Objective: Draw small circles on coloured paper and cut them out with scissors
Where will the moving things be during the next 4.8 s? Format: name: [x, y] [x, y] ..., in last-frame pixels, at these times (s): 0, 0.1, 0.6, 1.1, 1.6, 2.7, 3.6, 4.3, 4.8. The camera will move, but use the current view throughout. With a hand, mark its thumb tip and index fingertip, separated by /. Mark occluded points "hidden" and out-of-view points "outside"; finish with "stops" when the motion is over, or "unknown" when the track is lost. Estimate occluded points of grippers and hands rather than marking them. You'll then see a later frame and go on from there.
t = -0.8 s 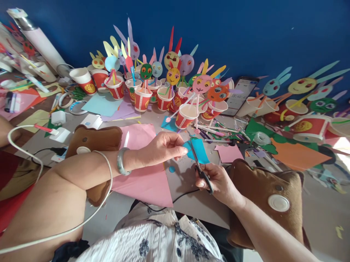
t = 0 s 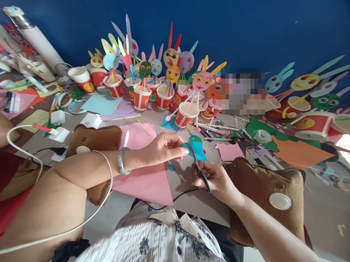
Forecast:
bright blue paper scrap: [196, 151] [196, 151] [196, 151] [196, 151] [196, 150] [195, 149] [195, 151] [191, 143] [188, 144]

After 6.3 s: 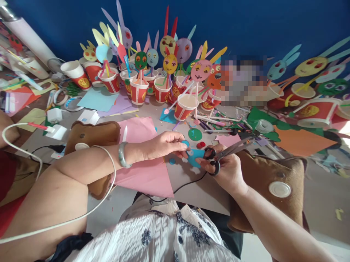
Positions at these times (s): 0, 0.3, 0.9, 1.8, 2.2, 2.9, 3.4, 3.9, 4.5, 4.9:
black-handled scissors: [219, 156] [200, 158] [209, 152] [213, 155] [216, 155] [209, 155] [198, 159] stops
bright blue paper scrap: [195, 157] [188, 170] stops
small blue paper circle: [185, 144] [181, 134] [178, 128] [189, 157] [191, 157] [192, 142] stops
left hand: [191, 147]/[186, 149] [184, 135]/[183, 140] [181, 129]/[179, 135] [190, 159]/[185, 163] [191, 160]/[187, 159] [193, 143]/[187, 142] [192, 142]/[186, 140] [191, 143]/[185, 141] stops
right hand: [195, 160]/[207, 157] [194, 162]/[206, 162] [197, 156]/[206, 158] [191, 160]/[201, 156] [192, 159]/[203, 155] [197, 164]/[198, 155] [190, 167]/[193, 164] [192, 170]/[195, 166] stops

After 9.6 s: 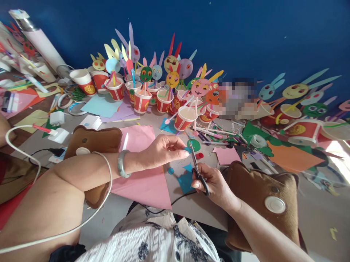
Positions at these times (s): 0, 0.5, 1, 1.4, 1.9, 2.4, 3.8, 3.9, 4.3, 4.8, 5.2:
left hand: [190, 154]/[186, 153] [188, 156]/[184, 156] [188, 155]/[183, 155] [187, 154]/[181, 154] [189, 155]/[184, 154] [189, 155]/[184, 156] [188, 154]/[183, 155] [188, 154]/[183, 155] [188, 155]/[181, 156] [188, 154]/[181, 155] [185, 142]/[181, 153]

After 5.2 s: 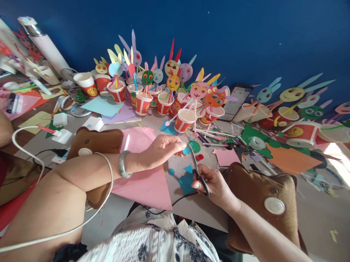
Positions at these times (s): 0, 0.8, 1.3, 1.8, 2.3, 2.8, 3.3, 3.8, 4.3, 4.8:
left hand: [185, 144]/[181, 154] [188, 157]/[182, 156] [188, 157]/[181, 157] [188, 156]/[180, 156] [186, 154]/[179, 154] [189, 154]/[182, 156] [189, 156]/[180, 157] [188, 155]/[180, 156] [186, 152]/[179, 155] [189, 154]/[182, 156]

